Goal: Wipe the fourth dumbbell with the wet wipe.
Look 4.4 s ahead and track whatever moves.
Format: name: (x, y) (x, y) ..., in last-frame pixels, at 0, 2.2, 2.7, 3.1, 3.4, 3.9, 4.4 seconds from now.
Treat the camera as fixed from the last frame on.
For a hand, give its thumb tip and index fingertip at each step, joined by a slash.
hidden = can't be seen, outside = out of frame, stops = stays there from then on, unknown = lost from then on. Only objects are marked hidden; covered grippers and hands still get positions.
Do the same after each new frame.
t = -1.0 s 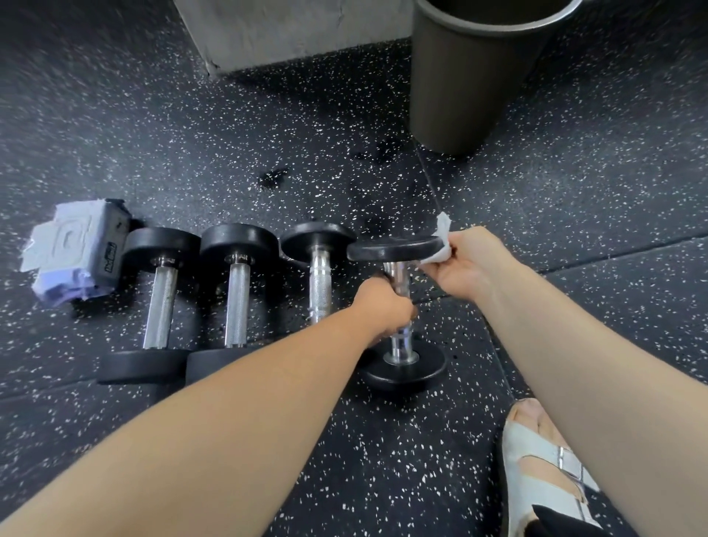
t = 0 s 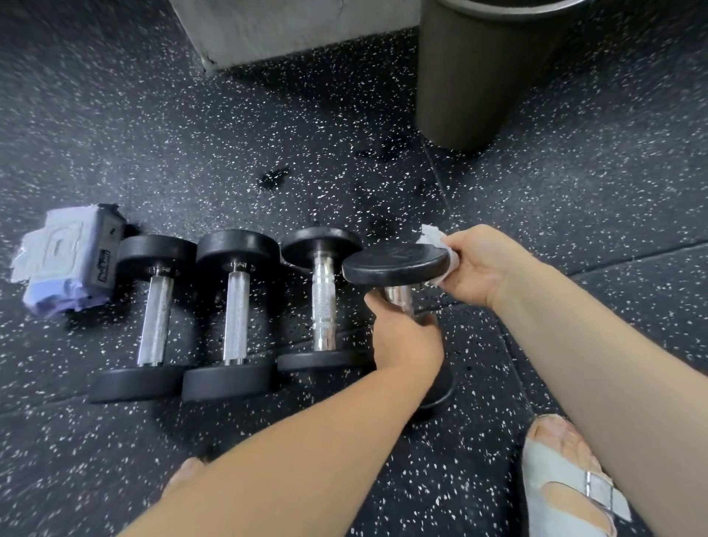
black dumbbell with chrome handle: (405, 327) (414, 320) (406, 317) (408, 323) (428, 332) (415, 326) (425, 324)
white wet wipe: (440, 250) (454, 249) (445, 243) (446, 241) (481, 264) (460, 262) (463, 236)
left hand: (428, 310)/(391, 295) (443, 298)/(424, 280) (418, 289)/(410, 282) (427, 303)/(419, 296) (455, 320)/(450, 315) (439, 305)/(416, 296) (451, 308)/(444, 303)
right hand: (432, 257)/(421, 249) (455, 245)/(446, 242) (438, 243)/(433, 231) (437, 253)/(435, 241) (471, 260)/(467, 248) (458, 259)/(451, 250) (463, 248)/(444, 239)

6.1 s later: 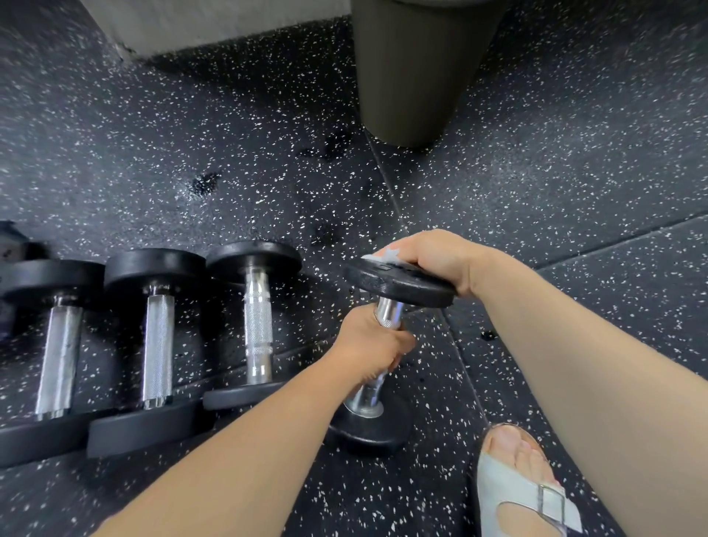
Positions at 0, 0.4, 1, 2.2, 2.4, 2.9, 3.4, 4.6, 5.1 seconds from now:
black dumbbell with chrome handle: (377, 354) (377, 355) (379, 353) (374, 351) (373, 351) (370, 350) (365, 344) (366, 352) (366, 354)
white wet wipe: (384, 257) (358, 256) (388, 280) (418, 271) (399, 281) (362, 256) (435, 264) (362, 261) (377, 276)
left hand: (404, 345)/(390, 333) (405, 344)/(393, 332) (407, 341)/(400, 336) (403, 339)/(389, 331) (399, 339)/(390, 333) (393, 340)/(384, 329) (390, 334)/(376, 322) (389, 339)/(379, 329) (391, 342)/(381, 335)
right hand: (377, 266)/(372, 274) (370, 257)/(343, 256) (430, 306)/(392, 292) (415, 274)/(416, 287) (384, 271)/(362, 286) (373, 260)/(392, 254) (447, 249)/(425, 235) (342, 255)/(327, 258) (361, 268)/(336, 268)

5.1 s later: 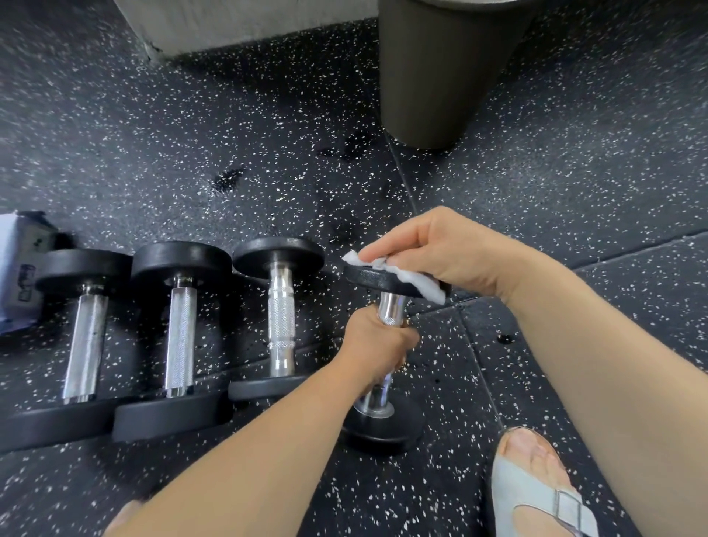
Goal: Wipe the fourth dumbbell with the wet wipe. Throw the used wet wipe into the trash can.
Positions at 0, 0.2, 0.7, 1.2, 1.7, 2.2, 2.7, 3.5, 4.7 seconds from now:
black dumbbell with chrome handle: (384, 352) (382, 351) (381, 352) (389, 358) (380, 350) (379, 349) (393, 324) (393, 313) (395, 293)
white wet wipe: (400, 275) (380, 262) (429, 288) (395, 269) (437, 291) (429, 285) (435, 275) (419, 326) hidden
left hand: (408, 341)/(400, 334) (408, 340)/(399, 331) (408, 341)/(400, 334) (412, 345)/(401, 337) (407, 338)/(395, 329) (399, 339)/(390, 333) (417, 305)/(402, 307) (394, 342)/(397, 310) unknown
right hand: (385, 266)/(361, 265) (368, 261)/(345, 262) (416, 266)/(386, 273) (389, 269)/(367, 275) (441, 276)/(425, 291) (427, 289)/(416, 276) (440, 274)/(428, 253) (407, 303)/(406, 296) unknown

